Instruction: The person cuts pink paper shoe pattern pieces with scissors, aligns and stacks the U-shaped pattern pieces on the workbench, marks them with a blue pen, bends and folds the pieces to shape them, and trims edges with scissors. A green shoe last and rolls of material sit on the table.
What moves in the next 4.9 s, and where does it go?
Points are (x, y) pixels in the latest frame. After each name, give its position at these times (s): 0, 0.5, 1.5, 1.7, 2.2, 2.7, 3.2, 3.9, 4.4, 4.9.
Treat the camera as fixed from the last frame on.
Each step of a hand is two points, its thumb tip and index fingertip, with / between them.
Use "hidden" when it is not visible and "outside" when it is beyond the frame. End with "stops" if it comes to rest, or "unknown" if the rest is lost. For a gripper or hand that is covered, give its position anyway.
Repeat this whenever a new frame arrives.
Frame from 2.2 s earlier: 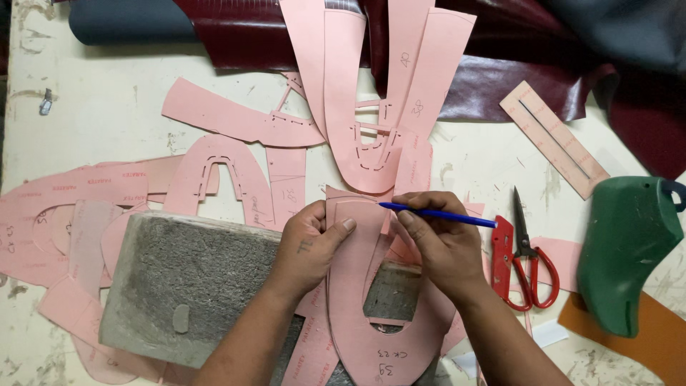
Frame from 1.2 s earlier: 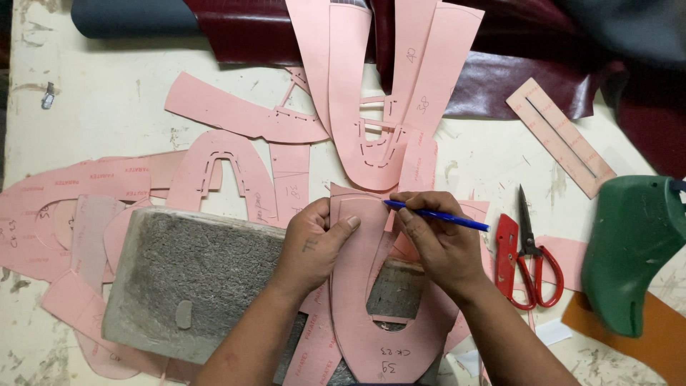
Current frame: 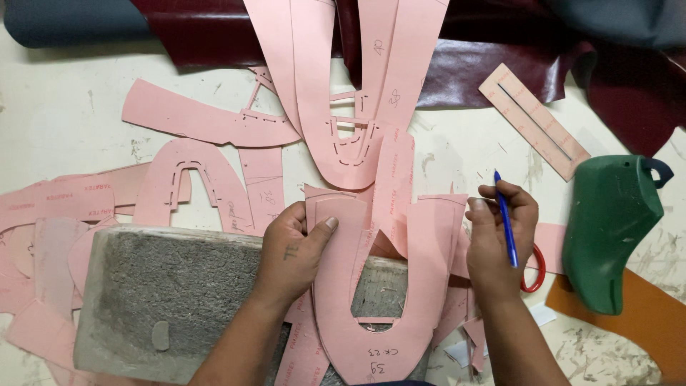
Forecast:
blue pen: (505, 219) (493, 222) (525, 211) (517, 228) (482, 215) (481, 216) (523, 234) (438, 259) (434, 260) (430, 271)
stack of pink U-shaped paper patterns marked 39: (378, 295) (377, 294) (381, 304) (380, 303) (378, 304) (379, 304) (376, 302) (351, 256) stops
left hand: (333, 219)/(337, 214) (333, 220)/(336, 215) (422, 221)/(417, 206) (419, 221)/(419, 210) (421, 219)/(425, 213) (420, 219)/(426, 213) (415, 219)/(415, 208) (313, 174)/(306, 168) (313, 172)/(306, 167) (330, 183)/(327, 174)
right hand: (480, 205)/(498, 187) (454, 213)/(459, 205) (492, 204)/(487, 194) (474, 212)/(474, 205) (447, 213)/(447, 203) (445, 212)/(443, 203) (489, 235)/(483, 223) (419, 280)/(417, 268) (413, 276)/(414, 263) (414, 299)/(415, 284)

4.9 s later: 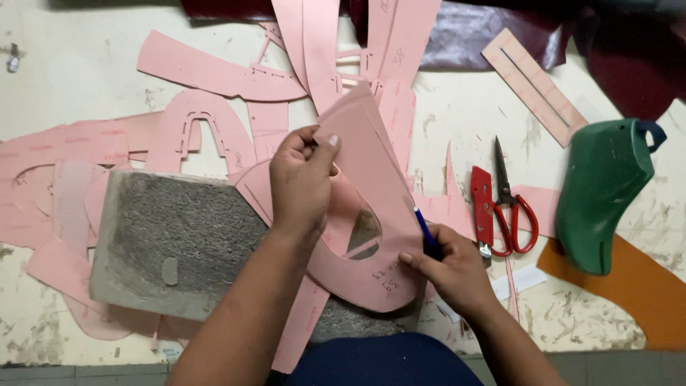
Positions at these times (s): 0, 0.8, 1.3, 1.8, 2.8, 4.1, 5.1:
blue pen: (426, 231) (453, 243) (450, 246) (447, 246) (446, 242) (451, 240) (445, 236)
stack of pink U-shaped paper patterns marked 39: (354, 212) (368, 225) (366, 220) (364, 220) (362, 218) (364, 229) (365, 234)
left hand: (333, 136)/(330, 129) (355, 142)/(360, 127) (361, 143)/(369, 132) (359, 143)/(371, 134) (355, 142)/(366, 138) (374, 147)/(387, 143) (385, 159)/(398, 156)
right hand: (409, 256)/(411, 244) (430, 259)/(430, 246) (423, 259)/(420, 255) (420, 258)/(425, 247) (416, 257)/(420, 253) (418, 252)/(418, 235) (411, 248)/(412, 234)

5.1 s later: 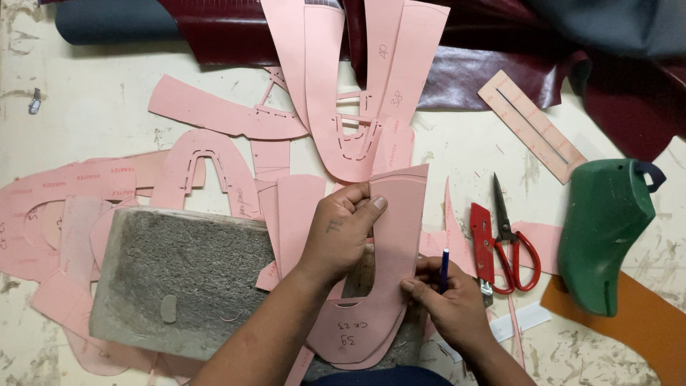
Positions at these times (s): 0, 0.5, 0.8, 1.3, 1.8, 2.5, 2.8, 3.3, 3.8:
blue pen: (444, 271) (444, 271) (445, 268) (444, 268) (443, 270) (442, 270) (441, 270) (438, 269) (504, 255)
left hand: (381, 198)/(394, 195) (379, 199)/(392, 196) (373, 193)/(385, 188) (374, 197)/(385, 190) (379, 202)/(387, 194) (379, 203)/(387, 195) (378, 203)/(387, 195) (375, 198)/(383, 191) (386, 211)/(395, 206)
right hand: (410, 283)/(410, 269) (410, 281)/(410, 271) (412, 278)/(410, 267) (414, 275)/(409, 269) (412, 275)/(408, 269) (413, 275)/(408, 268) (414, 276)/(409, 269) (414, 276)/(410, 268) (482, 253)/(468, 229)

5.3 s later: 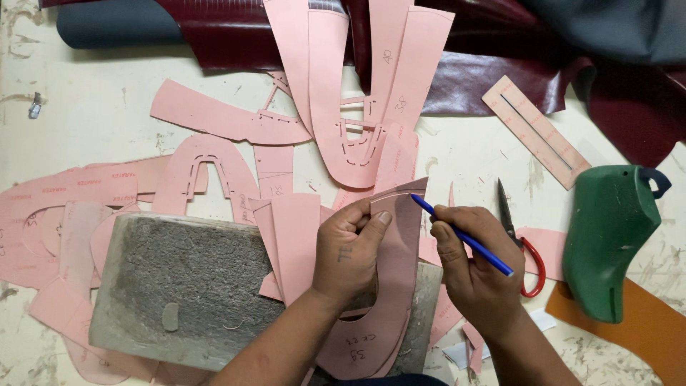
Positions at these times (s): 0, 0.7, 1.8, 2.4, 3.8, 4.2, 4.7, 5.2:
blue pen: (462, 234) (467, 234) (498, 230) (481, 234) (491, 233) (489, 228) (413, 289) (396, 275)
stack of pink U-shaped paper patterns marked 39: (364, 286) (362, 284) (401, 263) (414, 279) (414, 279) (413, 274) (404, 238) (411, 240)
left hand: (386, 215)/(397, 205) (382, 211)/(390, 205) (338, 193)/(337, 183) (349, 220)/(365, 213) (354, 228)/(362, 217) (352, 223)/(359, 212) (343, 211)/(345, 195) (344, 212)/(348, 200)
right hand: (438, 226)/(439, 213) (446, 224)/(448, 212) (470, 232)/(471, 223) (440, 260)/(488, 218) (466, 234)/(475, 216) (466, 229)/(474, 209) (389, 294)/(413, 245) (372, 295)/(397, 251)

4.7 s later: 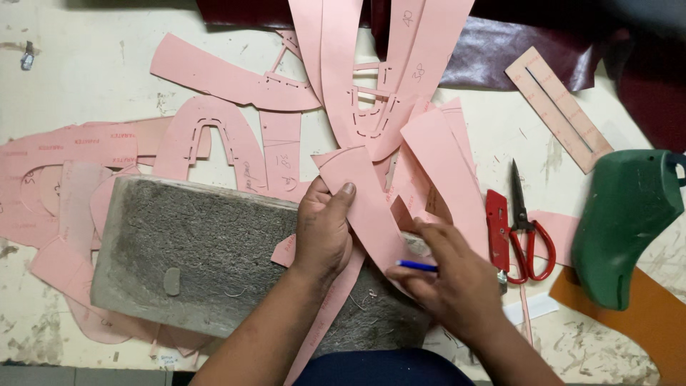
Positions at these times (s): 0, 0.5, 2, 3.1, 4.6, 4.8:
blue pen: (418, 266) (401, 251) (383, 243) (385, 246) (384, 258) (383, 258)
stack of pink U-shaped paper patterns marked 39: (413, 214) (419, 217) (416, 220) (416, 224) stops
left hand: (351, 184)/(354, 168) (352, 185)/(355, 172) (358, 195)/(368, 178) (363, 205)/(364, 176) stops
right hand: (394, 270)/(421, 222) (376, 271)/(404, 227) (365, 263)/(395, 214) (372, 269)/(398, 234) (370, 271)/(394, 230) (368, 269)/(393, 229)

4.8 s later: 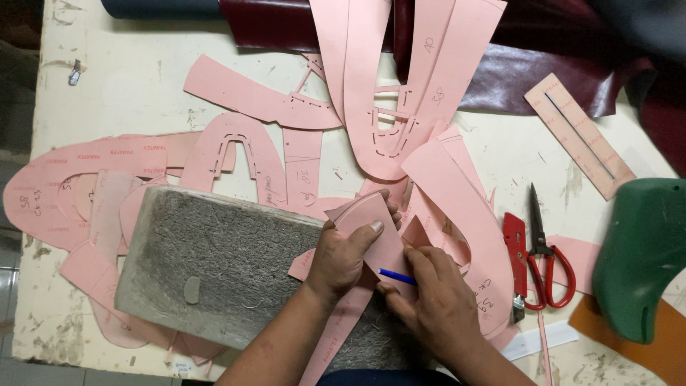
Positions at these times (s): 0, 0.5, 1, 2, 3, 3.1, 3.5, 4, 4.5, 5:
blue pen: (399, 277) (395, 277) (459, 271) (511, 310) (494, 305) (495, 306) (499, 320) (498, 324) stops
stack of pink U-shaped paper patterns marked 39: (433, 249) (431, 248) (418, 246) (420, 262) (414, 257) (415, 258) (429, 267) (425, 274) stops
left hand: (377, 224)/(385, 196) (376, 221)/(386, 197) (366, 201)/(380, 180) (385, 159)/(394, 153) (384, 158)/(394, 155) (384, 159)/(394, 154) (374, 172)/(391, 171) (364, 195)/(387, 200) (361, 190)/(385, 195) (357, 190)/(380, 199)
right hand: (383, 287)/(409, 248) (382, 285)/(407, 247) (435, 270)/(450, 242) (474, 310)/(472, 314) (456, 311)/(459, 314) (458, 312)/(462, 315) (462, 321)/(465, 327) (465, 326)/(461, 326) (464, 327)/(458, 327) (461, 324)/(455, 327)

